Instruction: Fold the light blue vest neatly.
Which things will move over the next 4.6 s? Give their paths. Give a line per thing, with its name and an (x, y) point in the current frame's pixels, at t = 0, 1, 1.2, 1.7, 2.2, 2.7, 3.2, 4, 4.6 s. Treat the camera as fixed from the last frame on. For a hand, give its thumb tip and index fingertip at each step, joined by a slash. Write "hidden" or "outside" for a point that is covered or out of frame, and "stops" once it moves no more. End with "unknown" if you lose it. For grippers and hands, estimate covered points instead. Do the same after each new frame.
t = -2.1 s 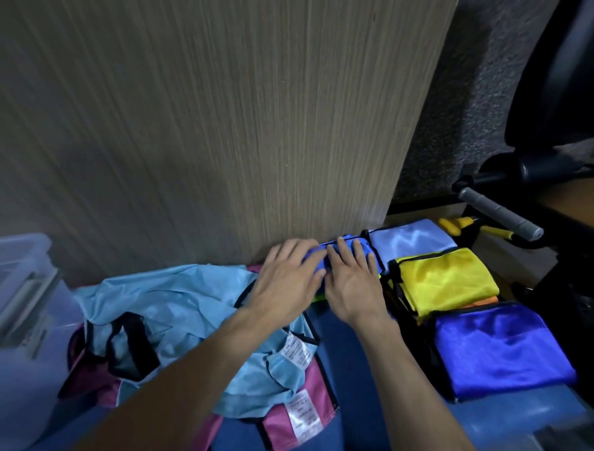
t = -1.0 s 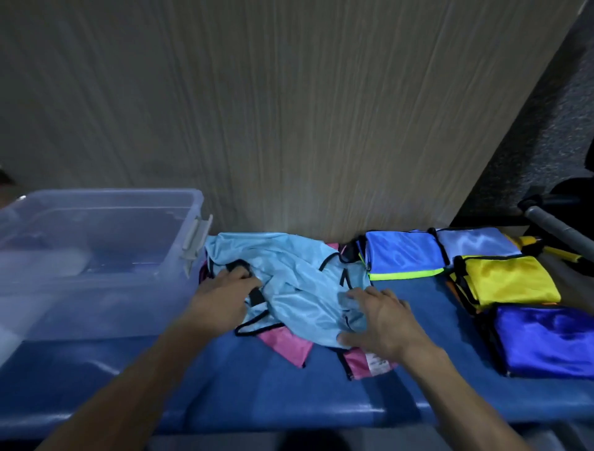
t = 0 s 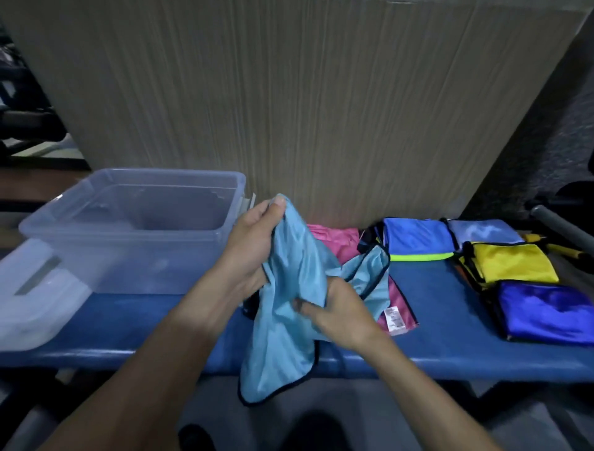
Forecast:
light blue vest with black trim: (292, 288) (309, 300) (318, 297) (327, 290) (314, 306) (305, 317) (302, 323) (325, 322) (326, 323)
left hand: (286, 197)/(296, 212) (302, 241)/(295, 221) (295, 278)/(301, 205) (244, 243)/(253, 215) (282, 224)/(296, 211) (279, 226)/(289, 212) (297, 232)/(310, 216) (313, 270)/(322, 255) (312, 266)/(319, 263)
right hand: (290, 304)/(293, 291) (303, 283)/(311, 255) (327, 241)/(335, 261) (405, 218)/(407, 225) (314, 241)/(301, 225) (305, 266)/(291, 261) (287, 265)/(307, 260) (317, 269)/(328, 279) (320, 270)/(328, 284)

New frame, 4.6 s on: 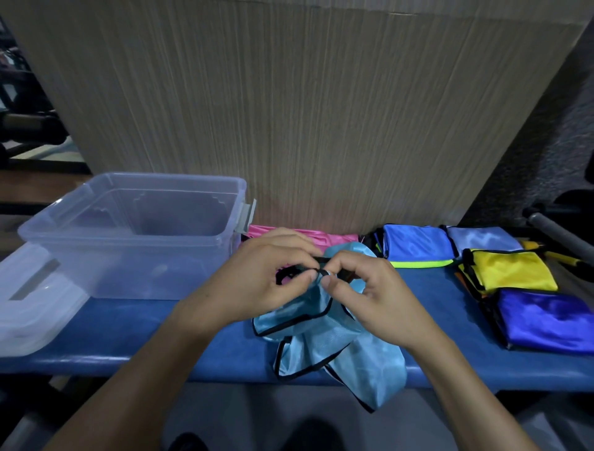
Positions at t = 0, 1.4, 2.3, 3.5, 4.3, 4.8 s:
light blue vest with black trim: (327, 330) (351, 221) (414, 235) (314, 284) (346, 318) (329, 319)
left hand: (313, 273)/(320, 270) outside (109, 84)/(128, 68) (136, 121)/(115, 113) (143, 197)/(169, 196) (173, 166)/(195, 173)
right hand: (322, 277)/(330, 291) (457, 155)/(446, 142) outside outside/(526, 104) outside/(543, 158) (536, 158)/(490, 188)

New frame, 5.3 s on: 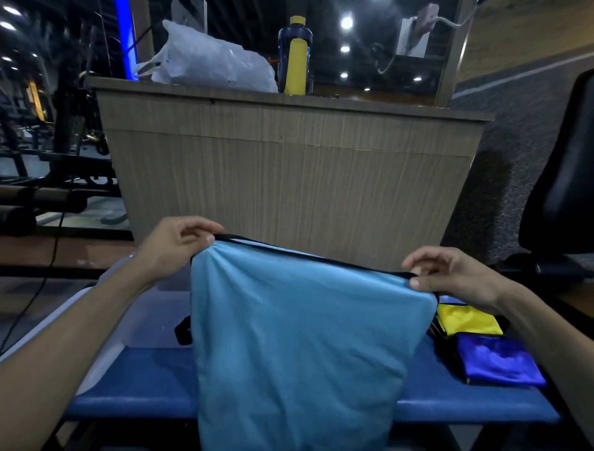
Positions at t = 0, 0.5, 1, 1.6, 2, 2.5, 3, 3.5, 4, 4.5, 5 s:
light blue vest with black trim: (302, 344) (296, 347) (318, 344) (304, 351) (333, 364) (303, 351) (325, 384) (325, 392) (352, 343) (347, 352) (327, 350)
left hand: (212, 241)/(221, 233) (216, 234)/(220, 227) (212, 244)/(221, 226) (222, 243)/(231, 230) (231, 260)/(243, 252) (230, 243)/(227, 239) (314, 274)/(310, 269) (302, 264)/(320, 261) (313, 282)/(311, 271) (297, 275)/(297, 262) (291, 255)/(290, 243)
right hand: (412, 288)/(403, 272) (406, 274)/(409, 282) (433, 261)/(422, 254) (406, 276)/(409, 286) (400, 250)/(399, 262) (407, 265)/(400, 277) (320, 275)/(324, 275) (333, 277)/(330, 262) (370, 216)/(358, 204) (381, 224)/(371, 210) (382, 242)/(379, 227)

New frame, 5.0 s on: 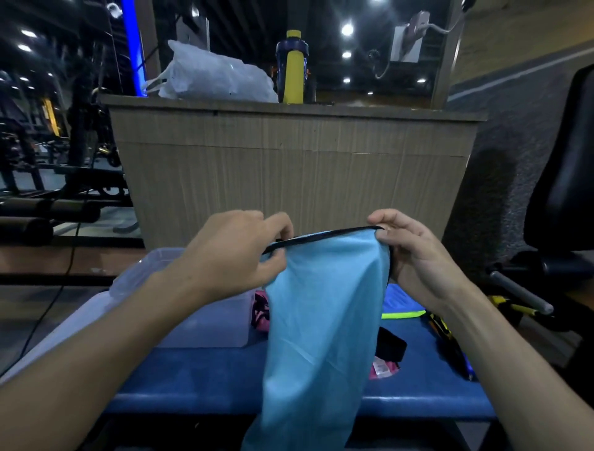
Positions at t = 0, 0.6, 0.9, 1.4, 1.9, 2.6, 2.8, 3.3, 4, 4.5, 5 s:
light blue vest with black trim: (320, 339) (337, 341) (338, 350) (337, 344) (321, 360) (347, 375) (355, 366) (328, 350) (371, 306) (371, 356) (355, 364)
left hand: (285, 252)/(285, 242) (269, 243)/(299, 235) (281, 263)/(319, 256) (302, 274)/(303, 259) (311, 276)/(318, 244) (300, 272)/(303, 252) (304, 253)/(288, 252) (390, 251)/(385, 256) (292, 275)/(301, 279) (254, 336)/(247, 343) (345, 358)/(349, 344)
right hand: (371, 239)/(368, 225) (377, 241)/(376, 229) (372, 243)/(369, 231) (377, 245)/(371, 234) (371, 274)/(365, 259) (389, 254)/(382, 242) (390, 249)/(378, 232) (432, 301)/(431, 301) (327, 237)/(329, 242) (278, 305)/(275, 293) (440, 329)/(436, 320)

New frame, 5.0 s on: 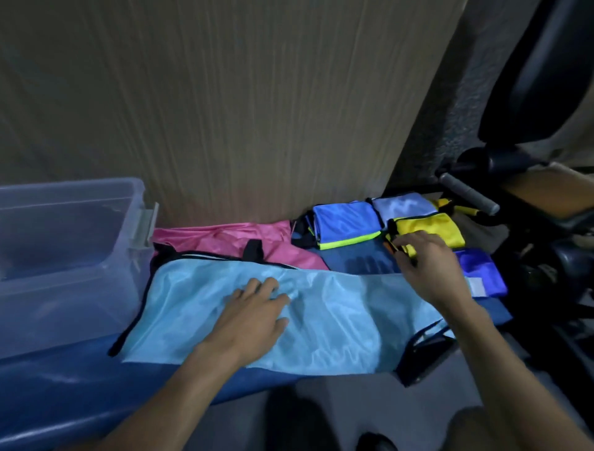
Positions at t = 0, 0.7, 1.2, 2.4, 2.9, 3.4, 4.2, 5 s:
light blue vest with black trim: (302, 321) (283, 315) (289, 312) (261, 307) (263, 311) (260, 311) stops
left hand: (288, 316)/(293, 295) (443, 329)/(432, 317) (440, 285)/(441, 285) (391, 267)/(381, 260) (391, 249)/(392, 256) (368, 272)/(382, 266) (340, 277)/(369, 266) (341, 284)/(371, 278)
right hand: (404, 257)/(399, 247) (475, 312)/(480, 317) (460, 303)/(465, 313) (408, 236)/(394, 256) (413, 236)/(401, 266) (406, 268)/(397, 284) (392, 255)/(391, 273) (391, 262)/(400, 269)

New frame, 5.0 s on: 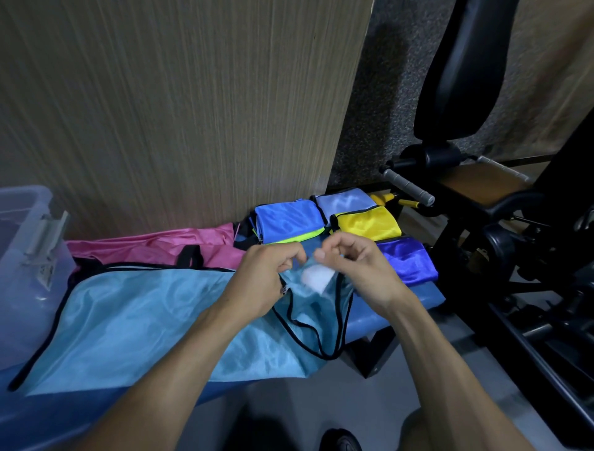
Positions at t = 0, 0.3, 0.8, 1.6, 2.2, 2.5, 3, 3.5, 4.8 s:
light blue vest with black trim: (176, 321) (176, 321) (184, 324) (194, 320) (197, 316) (201, 317) (201, 319) (207, 319) (259, 323)
left hand: (273, 282)/(299, 273) (305, 254)/(314, 258) (309, 248)/(332, 247) (327, 239)/(340, 230) (347, 255)/(342, 244) (324, 245)/(325, 235) (304, 242)/(314, 222) (348, 257)/(365, 234) (386, 232)/(376, 237)
right hand: (317, 255)/(326, 261) (336, 234)/(339, 247) (401, 279)/(378, 255) (397, 268)/(379, 237) (365, 264)/(341, 242) (385, 252)/(388, 273) (392, 249)/(389, 270) (378, 256)/(356, 252) (400, 273)/(377, 235)

